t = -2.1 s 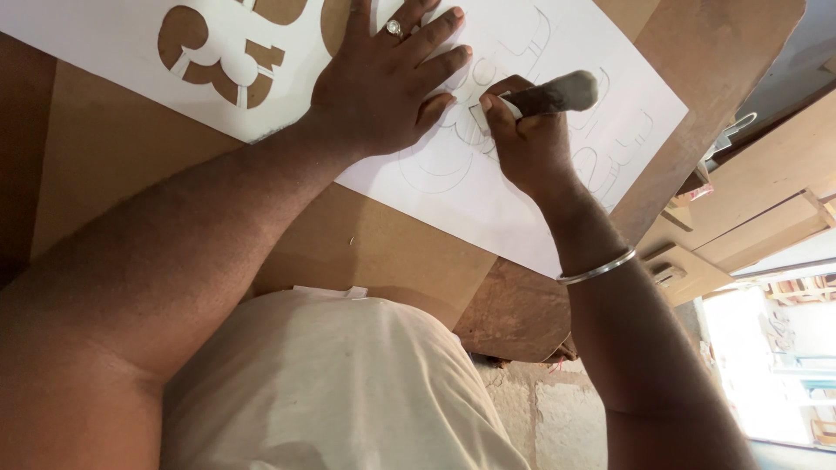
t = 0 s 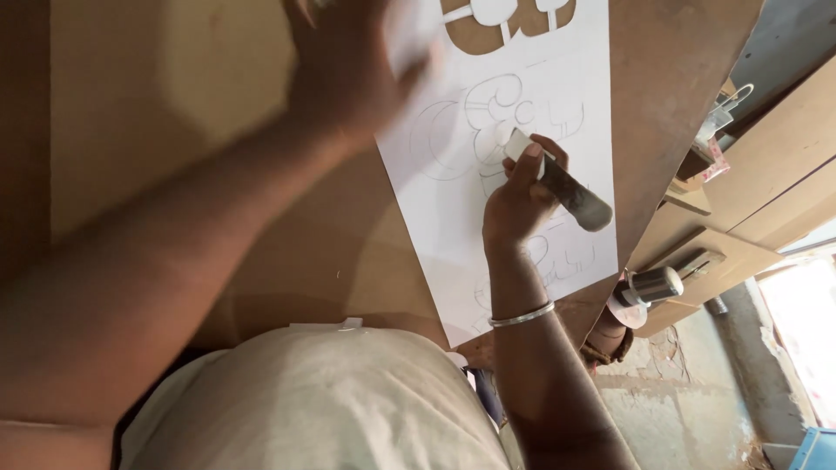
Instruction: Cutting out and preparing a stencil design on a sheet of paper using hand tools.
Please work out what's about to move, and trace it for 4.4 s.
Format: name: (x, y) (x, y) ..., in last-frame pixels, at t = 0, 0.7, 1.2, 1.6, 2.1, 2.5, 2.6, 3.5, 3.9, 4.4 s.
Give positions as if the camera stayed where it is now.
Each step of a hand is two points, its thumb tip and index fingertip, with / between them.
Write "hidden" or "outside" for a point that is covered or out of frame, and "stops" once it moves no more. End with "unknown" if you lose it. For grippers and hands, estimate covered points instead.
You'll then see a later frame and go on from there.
white paper stencil sheet: (503, 117) (503, 117) (503, 117) (503, 117) (503, 117) (503, 117) (481, 96) (467, 102) (451, 127) (444, 137)
flat steel knife with white taped grip: (559, 180) (549, 140) (542, 139) (539, 142) (531, 146) (570, 163) (590, 170) (581, 218) (515, 96) (513, 103)
right hand: (538, 145)/(530, 140) (510, 118)/(499, 122) (499, 121)/(491, 126) (493, 125)/(488, 133) (481, 137)/(482, 144) (520, 147)/(518, 143) (552, 150)/(548, 144) (518, 206)/(512, 199) (466, 85)/(462, 90) (469, 92)/(464, 94)

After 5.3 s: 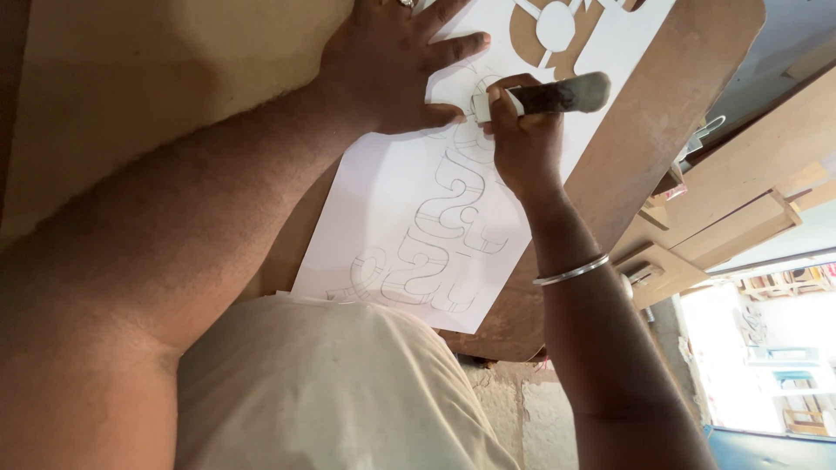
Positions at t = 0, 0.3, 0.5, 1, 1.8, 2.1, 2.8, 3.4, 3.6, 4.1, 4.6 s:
white paper stencil sheet: (477, 131) (477, 131) (477, 131) (486, 115) (549, 93) stops
flat steel knife with white taped grip: (539, 99) (534, 102) (535, 103) (571, 127) (563, 110) (559, 111) (565, 112) (578, 118) (567, 125) (567, 134) (569, 136)
left hand: (456, 123)/(478, 36) (453, 123)/(476, 35) (452, 122)/(476, 37) (453, 142)/(479, 79) (446, 148)/(477, 93) (445, 148)/(476, 94) (446, 147)/(480, 95) (450, 150)/(485, 89) (460, 147)/(480, 87) (470, 136)/(474, 93) (465, 137)/(475, 105)
right hand: (494, 88)/(489, 95) (488, 98)/(486, 104) (486, 106)/(486, 108) (527, 112)/(522, 113) (517, 98)/(511, 107) (512, 101)/(509, 108) (519, 122)/(513, 117) (520, 124)/(516, 123) (512, 124)/(509, 120) (525, 114)/(517, 113) (527, 117)/(517, 114)

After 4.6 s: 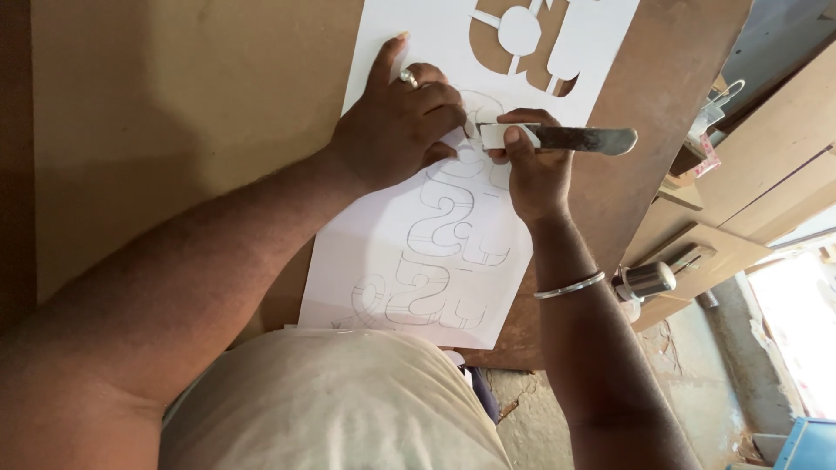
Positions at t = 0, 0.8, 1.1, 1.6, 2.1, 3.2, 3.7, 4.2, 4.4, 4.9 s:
white paper stencil sheet: (486, 111) (486, 111) (486, 111) (486, 111) (486, 111) (491, 143) (485, 148) (519, 162) (536, 147) (479, 110)
flat steel knife with white taped grip: (556, 138) (563, 141) (564, 140) (499, 247) (467, 276) (599, 264) (581, 266) (586, 311) (593, 284) (458, 238)
small white paper cutout piece: (460, 134) (474, 128) hidden hidden hidden hidden hidden hidden (356, 316) (356, 316)
left hand: (453, 157)/(457, 125) (481, 129)/(467, 121) (424, 223)/(405, 218) (441, 254)/(431, 246) (434, 285)/(424, 286) (378, 221)/(340, 175) (397, 237)/(385, 217) (423, 246)/(412, 205) (433, 216)/(421, 166) (427, 156)/(434, 95)
right hand: (509, 128)/(503, 124) (523, 131)/(511, 126) (527, 129)/(514, 125) (477, 255)/(436, 243) (482, 281)/(433, 240) (537, 247)/(523, 245) (565, 249)/(549, 242) (569, 283)/(560, 278) (582, 259)/(567, 257) (439, 230)/(428, 226)

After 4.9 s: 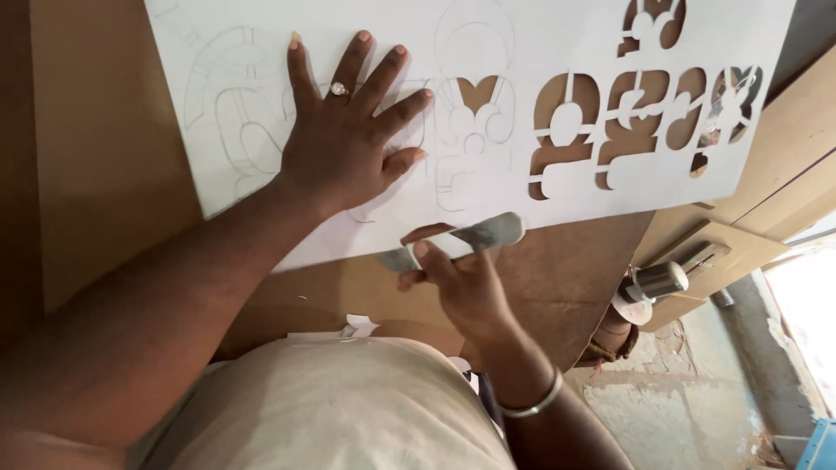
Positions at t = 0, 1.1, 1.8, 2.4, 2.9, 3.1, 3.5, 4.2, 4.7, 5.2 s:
white paper stencil sheet: (470, 111) (448, 106) stops
flat steel knife with white taped grip: (453, 243) (521, 131) (523, 126) (517, 130) (514, 131) (515, 129) (510, 128) (510, 128) (514, 128) (531, 117)
right hand: (433, 236)/(423, 231) (493, 110)/(483, 112) (490, 106)/(479, 111) (483, 110)/(473, 114) (480, 113)/(473, 117) (480, 114)/(473, 118) (473, 115)/(467, 122) (471, 121)/(469, 127) (474, 130)/(472, 130) (485, 120)/(485, 120)

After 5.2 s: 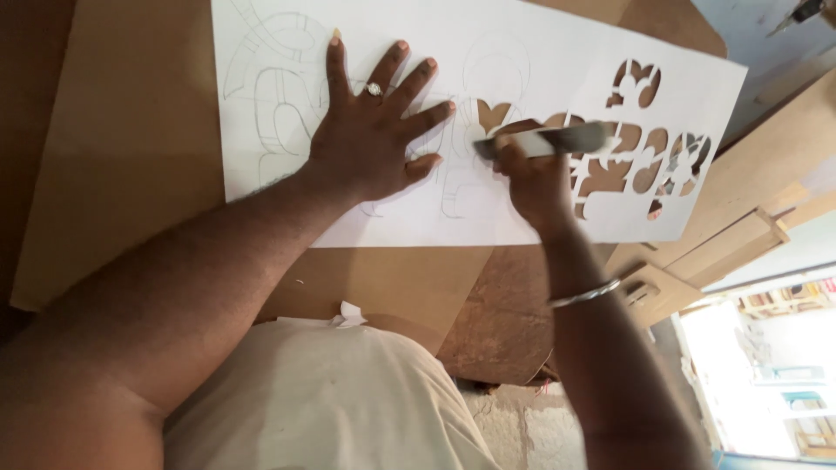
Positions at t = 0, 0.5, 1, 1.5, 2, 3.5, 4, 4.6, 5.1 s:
flat steel knife with white taped grip: (542, 141) (529, 127) (528, 126) (523, 128) (522, 126) (517, 133) (515, 138) (519, 147) (538, 226)
right hand: (501, 138)/(499, 138) (503, 107)/(496, 105) (504, 106)/(496, 107) (498, 105)/(489, 103) (494, 105)/(485, 105) (478, 126)/(476, 132) (474, 139)/(475, 143) (489, 152)/(484, 146) (539, 196)/(539, 170)

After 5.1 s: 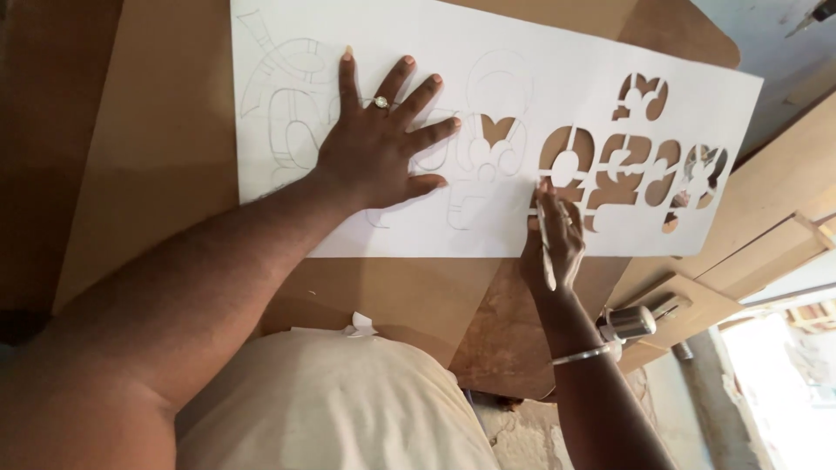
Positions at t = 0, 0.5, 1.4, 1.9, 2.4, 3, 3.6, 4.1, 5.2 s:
white paper stencil sheet: (483, 134) (479, 165) (493, 157) (499, 112) (491, 127) (484, 142) stops
flat steel knife with white taped grip: (545, 242) (504, 292) (430, 285) (424, 218) (560, 147) (563, 110) (566, 105) (566, 102) (547, 89)
left hand: (442, 188)/(454, 123) (432, 177)/(488, 97) (507, 19)/(493, 54) unknown
right hand: (545, 211)/(544, 186) (500, 270)/(503, 247) (419, 258)/(419, 229) (403, 189)/(402, 152) (521, 131)/(513, 109) (520, 93)/(508, 100) (521, 85)/(513, 95) (518, 85)/(510, 99) (493, 87)/(493, 96)

